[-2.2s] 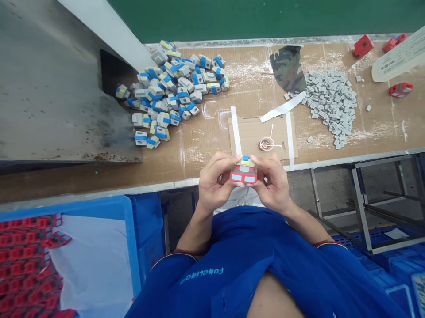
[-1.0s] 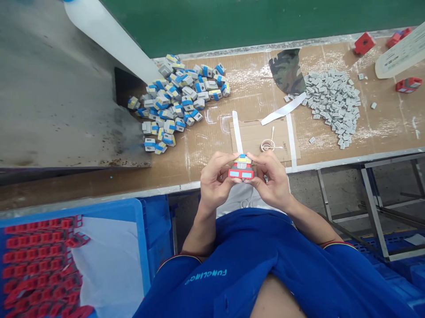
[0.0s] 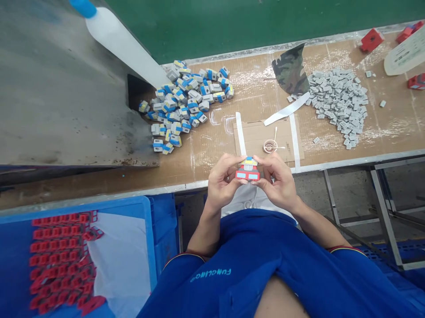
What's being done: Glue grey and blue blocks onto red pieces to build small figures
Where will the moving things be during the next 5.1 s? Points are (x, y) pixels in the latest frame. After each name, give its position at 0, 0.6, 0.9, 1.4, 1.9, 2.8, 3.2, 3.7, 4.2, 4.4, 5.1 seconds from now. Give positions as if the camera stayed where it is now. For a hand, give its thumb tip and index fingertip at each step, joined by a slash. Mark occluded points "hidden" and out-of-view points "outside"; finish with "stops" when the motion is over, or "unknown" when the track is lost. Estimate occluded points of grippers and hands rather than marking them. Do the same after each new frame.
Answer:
left hand: (250, 182)/(247, 158) (252, 180)/(249, 157) (254, 180)/(250, 156) (253, 182)/(250, 157) (247, 182)/(246, 158) (244, 185)/(241, 160) stops

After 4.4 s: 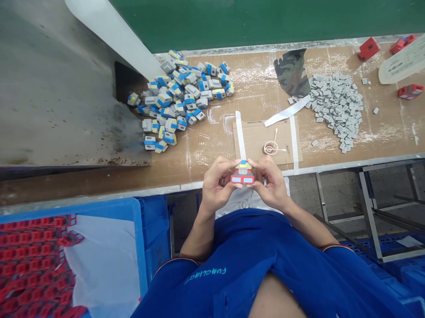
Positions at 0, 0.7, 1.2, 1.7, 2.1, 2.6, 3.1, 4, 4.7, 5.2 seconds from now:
red figure with blue, yellow and grey head: (243, 174) (243, 175) (242, 175) (242, 175) (241, 176) (242, 173) (240, 175) (242, 177) (251, 175) (227, 134)
left hand: (244, 188)/(241, 162) (245, 190)/(242, 163) (245, 189)/(241, 163) (244, 191)/(240, 165) (244, 192)/(240, 166) (239, 184)/(240, 161) (243, 188)/(246, 164) (247, 197)/(252, 174) (258, 195)/(253, 170) (242, 124)/(236, 109)
right hand: (246, 183)/(244, 163) (246, 184)/(244, 165) (245, 184)/(244, 164) (245, 185)/(244, 166) (245, 186)/(244, 168) (242, 187)/(250, 162) (241, 188)/(246, 164) (242, 192)/(245, 166) (253, 188)/(253, 167) (270, 163)/(273, 146)

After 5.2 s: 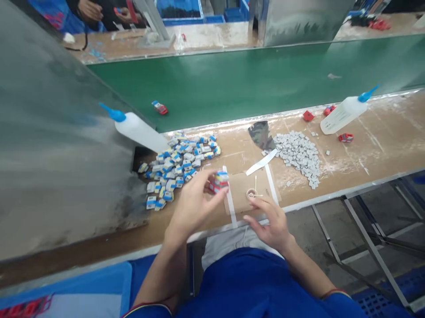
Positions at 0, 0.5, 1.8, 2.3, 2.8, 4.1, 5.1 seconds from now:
red figure with blue, yellow and grey head: (218, 183) hidden (244, 96) stops
left hand: (225, 183)/(221, 172) (231, 89)/(225, 84) unknown
right hand: (248, 212)/(247, 199) (282, 183)/(279, 186) (285, 184)/(292, 195) (282, 185)/(287, 193) (286, 184)/(287, 191) (264, 201)/(265, 194) (256, 192)/(255, 196)

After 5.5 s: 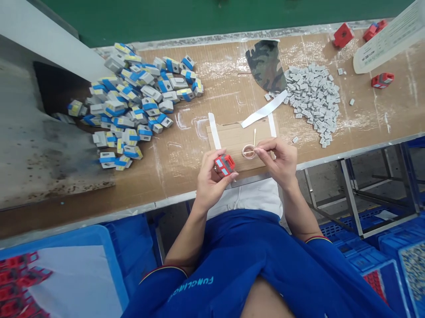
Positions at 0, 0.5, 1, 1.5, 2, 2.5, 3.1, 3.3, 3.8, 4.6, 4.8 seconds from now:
red body piece with blue windows: (224, 165) (232, 165) (235, 165) (234, 165) (235, 166) (234, 164) (226, 165) (226, 165) (226, 171) (229, 173) (229, 172)
cotton swab: (254, 152) (260, 148) (254, 159) (248, 162) (248, 166) (255, 156) stops
small flat grey block: (295, 140) (295, 140) (295, 140) (295, 140) (295, 140) (295, 140) (295, 140) (295, 140) (292, 146) (286, 158) (284, 159)
left hand: (238, 175)/(226, 151) (244, 177)/(232, 156) (246, 176)/(236, 157) (247, 175)/(238, 157) (246, 175)/(238, 159) (244, 175)/(234, 157) (237, 178)/(226, 154) (237, 179)/(225, 154) (236, 186)/(225, 159) (238, 190)/(230, 161) (239, 188)/(231, 160)
right hand: (254, 149)/(257, 154) (272, 142)/(271, 148) (262, 156)/(265, 156) (249, 162)/(248, 164) (244, 166)/(246, 171) (259, 158)/(260, 160) (302, 137)/(297, 133) (303, 137)/(299, 135) (294, 141)/(291, 139) (288, 158)/(284, 154) (284, 159)/(281, 151)

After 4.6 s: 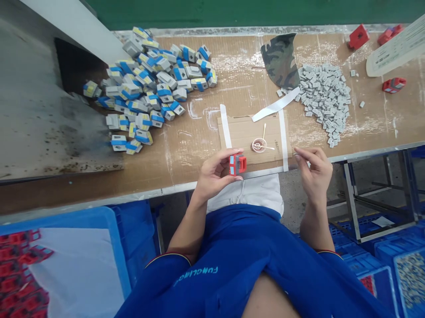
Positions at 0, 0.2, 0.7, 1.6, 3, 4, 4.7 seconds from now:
red body piece with blue windows: (238, 164) (237, 164) (242, 166) (242, 166) (241, 167) (241, 172) (238, 166)
small flat grey block: (294, 154) (291, 155) (249, 173) (246, 165) (246, 165) (246, 172) (242, 170)
left hand: (245, 181)/(239, 152) (246, 180)/(240, 151) (249, 178)/(246, 154) (249, 178)/(245, 154) (248, 177)/(244, 155) (247, 187)/(249, 162) (242, 181)/(244, 152)
right hand: (296, 154)/(292, 150) (291, 155)/(289, 147) (246, 174)/(251, 173) (247, 164)/(249, 166) (246, 165)/(244, 168) (239, 177)/(250, 178) (241, 173)/(244, 177)

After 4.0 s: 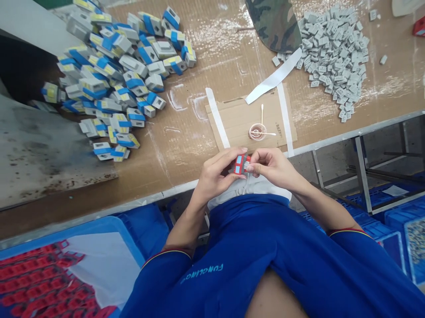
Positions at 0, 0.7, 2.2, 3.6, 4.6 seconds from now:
red body piece with blue windows: (242, 165) (237, 159) stops
left hand: (250, 179)/(249, 152) (244, 175)/(241, 142) (243, 173)/(240, 151) (245, 171)/(242, 152) (243, 172)/(242, 162)
right hand: (240, 172)/(253, 170) (241, 166)/(246, 171) (235, 164)/(247, 168) (242, 167)/(247, 171) (236, 167)/(246, 170)

